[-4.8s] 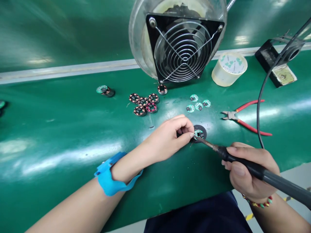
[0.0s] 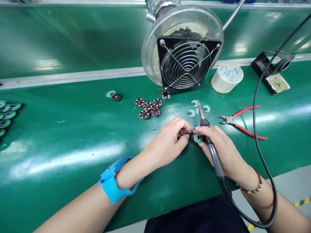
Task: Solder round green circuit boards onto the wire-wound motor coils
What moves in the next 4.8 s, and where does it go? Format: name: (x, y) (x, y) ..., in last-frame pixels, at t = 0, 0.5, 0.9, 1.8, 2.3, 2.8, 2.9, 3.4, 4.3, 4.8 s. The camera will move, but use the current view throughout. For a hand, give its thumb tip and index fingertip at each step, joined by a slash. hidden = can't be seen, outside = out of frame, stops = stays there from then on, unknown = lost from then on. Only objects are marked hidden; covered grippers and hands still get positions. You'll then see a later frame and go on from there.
soldering iron: (212, 149) (211, 148) (213, 159) (233, 158) (247, 157) (214, 148) (210, 147) (210, 148) (227, 158) (218, 157)
round green circuit board: (198, 138) (197, 138) (197, 138) (197, 138) (197, 138) (197, 138) (197, 138) (199, 138) (206, 144) (203, 143)
wire-wound motor coil: hidden hidden hidden hidden hidden hidden hidden (194, 138) (197, 140) (158, 112)
left hand: (186, 136)/(190, 138) (189, 139)/(190, 143) (192, 137)/(192, 143) (187, 136)/(190, 142) (187, 136)/(189, 142) (188, 136)/(190, 142) (188, 136)/(189, 142) (185, 137)/(192, 134) (201, 140)/(206, 134) (205, 139)/(213, 140)

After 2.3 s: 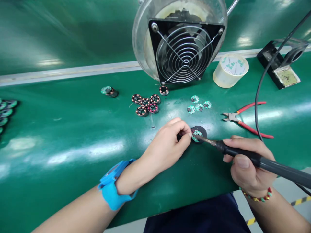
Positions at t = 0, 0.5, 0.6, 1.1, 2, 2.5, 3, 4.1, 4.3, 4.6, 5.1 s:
soldering iron: (253, 158) (215, 147) (211, 146) (211, 147) (229, 158) (219, 157) (241, 149) (232, 153) (228, 159) (228, 153) (223, 153)
round green circuit board: (197, 136) (197, 136) (197, 136) (199, 136) (207, 142) (203, 141) (99, 74) (97, 89) stops
wire-wound motor coil: hidden hidden hidden (194, 135) (197, 138) (156, 109) (108, 75) (103, 94) stops
wire-wound motor coil: (137, 98) (137, 98) (137, 98) (137, 98) (137, 98) (137, 98) (137, 98) (171, 124) (204, 156) (207, 146) (206, 141)
left hand: (187, 133)/(189, 140) (187, 133)/(189, 140) (187, 134)/(189, 140) (185, 135)/(192, 131) (202, 138)/(207, 132) (205, 138)/(214, 138) (110, 85)/(106, 74) (171, 129)/(180, 117) (198, 155)/(219, 151) (193, 136)/(198, 138) (195, 134)/(188, 148)
right hand: (237, 157)/(227, 143) (197, 144)/(198, 122) (196, 142)/(196, 122) (199, 141)/(196, 124) (209, 148)/(208, 136) (204, 146)/(199, 134) (218, 141)/(228, 123) (214, 144)/(213, 127) (204, 161)/(205, 133) (204, 152)/(213, 131) (204, 145)/(203, 131)

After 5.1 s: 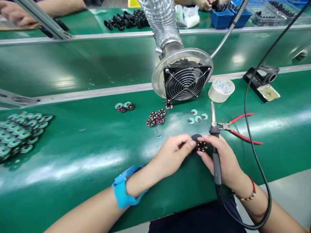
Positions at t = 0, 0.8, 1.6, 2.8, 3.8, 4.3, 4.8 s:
soldering iron: (216, 155) (210, 146) (223, 142) (214, 148) (210, 149) (223, 156) (245, 168)
wire-wound motor coil: (202, 146) (198, 140) hidden (196, 144) hidden hidden hidden
round green circuit board: (191, 120) (191, 120) (205, 135) (196, 141) stops
left hand: (194, 140)/(189, 152) (183, 128)/(183, 131) (203, 132)/(197, 132) (187, 142)/(191, 140) (193, 138)/(194, 142) (191, 141)/(192, 145) (191, 141)/(192, 144)
right hand: (202, 150)/(200, 137) (200, 144)/(197, 132) (201, 141)/(209, 122) (204, 145)/(196, 135) (200, 142)/(194, 132) (210, 151)/(209, 131) (226, 165)/(223, 154)

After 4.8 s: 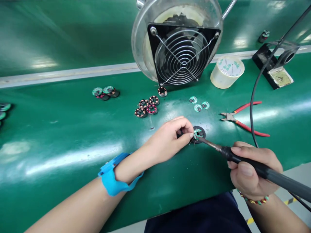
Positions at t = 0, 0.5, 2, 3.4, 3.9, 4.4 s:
soldering iron: (260, 170) (253, 165) (215, 141) hidden hidden hidden
right hand: (234, 164)/(231, 151) (229, 160)/(227, 149) (203, 140)/(197, 123) unknown

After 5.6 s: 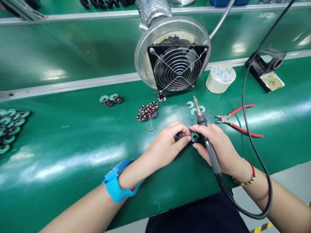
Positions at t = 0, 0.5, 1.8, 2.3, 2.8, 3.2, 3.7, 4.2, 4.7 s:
soldering iron: (209, 145) (212, 151) hidden (205, 143) (216, 145) (222, 148) (215, 156) (225, 149) (229, 143)
wire-wound motor coil: hidden hidden hidden hidden (191, 136) (192, 132) (164, 122) (138, 114) (113, 105)
round green circuit board: (195, 137) (192, 135) (193, 137) (193, 136) (200, 135) (202, 135) (197, 141) (140, 100) (107, 103)
left hand: (188, 136)/(189, 140) (186, 135)/(187, 140) (183, 135)/(185, 141) (184, 135)/(186, 141) (196, 141)/(197, 136) (197, 138)/(199, 130) (200, 135)/(205, 132) (140, 107)/(137, 101) (109, 110)/(101, 106)

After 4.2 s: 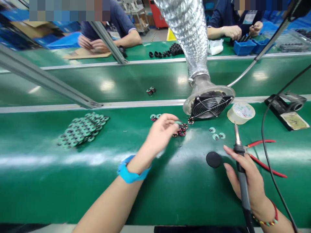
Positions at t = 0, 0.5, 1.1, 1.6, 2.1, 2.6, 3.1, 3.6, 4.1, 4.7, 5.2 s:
soldering iron: (242, 177) (246, 172) (228, 174) (228, 174) (227, 174) (224, 178) (226, 176) (231, 167) (239, 159) (237, 167) (247, 164)
wire-wound motor coil: (172, 132) (157, 123) stops
round green circuit board: (178, 124) (154, 121) stops
wire-wound motor coil: (175, 134) (175, 134) (202, 155) (213, 157) (215, 161) (212, 165) (215, 162) (219, 157) (214, 157) stops
round green circuit board: (212, 130) (212, 130) (212, 130) (212, 130) (212, 130) (212, 130) (212, 130) (212, 130) (213, 130) (219, 151) (228, 154)
left hand: (178, 129)/(176, 124) (154, 126)/(150, 122) (202, 160)/(199, 155) (217, 161)/(212, 166) (209, 159)/(206, 168) (209, 158)/(206, 166) (211, 161)/(205, 169) (193, 146)/(191, 150) (211, 134)/(214, 130) (223, 153)/(213, 156) (212, 165)/(218, 156)
right hand: (225, 166)/(228, 154) (231, 162)/(231, 151) (215, 168)/(211, 153) (219, 168)/(212, 155) (216, 167)/(213, 154) (215, 171)/(207, 158) (216, 169)/(209, 156) (219, 162)/(212, 151) (226, 156)/(225, 142) (217, 161)/(222, 145) (228, 161)/(231, 144)

